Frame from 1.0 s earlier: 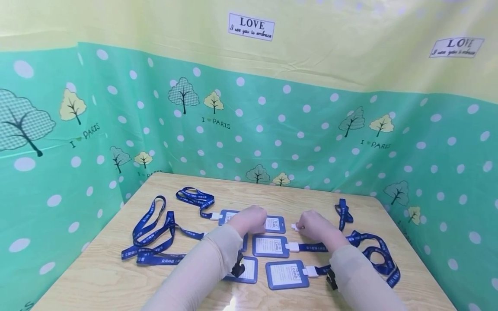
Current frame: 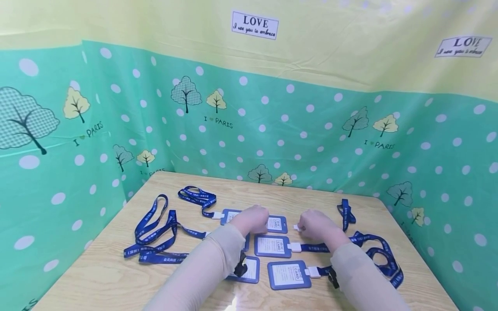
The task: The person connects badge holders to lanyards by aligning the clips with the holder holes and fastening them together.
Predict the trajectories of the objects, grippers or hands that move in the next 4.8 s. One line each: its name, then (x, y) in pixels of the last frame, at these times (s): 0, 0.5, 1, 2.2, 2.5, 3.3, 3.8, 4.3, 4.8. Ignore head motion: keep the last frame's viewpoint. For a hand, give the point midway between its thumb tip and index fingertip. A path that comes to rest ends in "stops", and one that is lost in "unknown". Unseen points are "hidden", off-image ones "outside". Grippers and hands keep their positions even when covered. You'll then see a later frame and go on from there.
right hand: (298, 235) (298, 234) (294, 233) (290, 232) stops

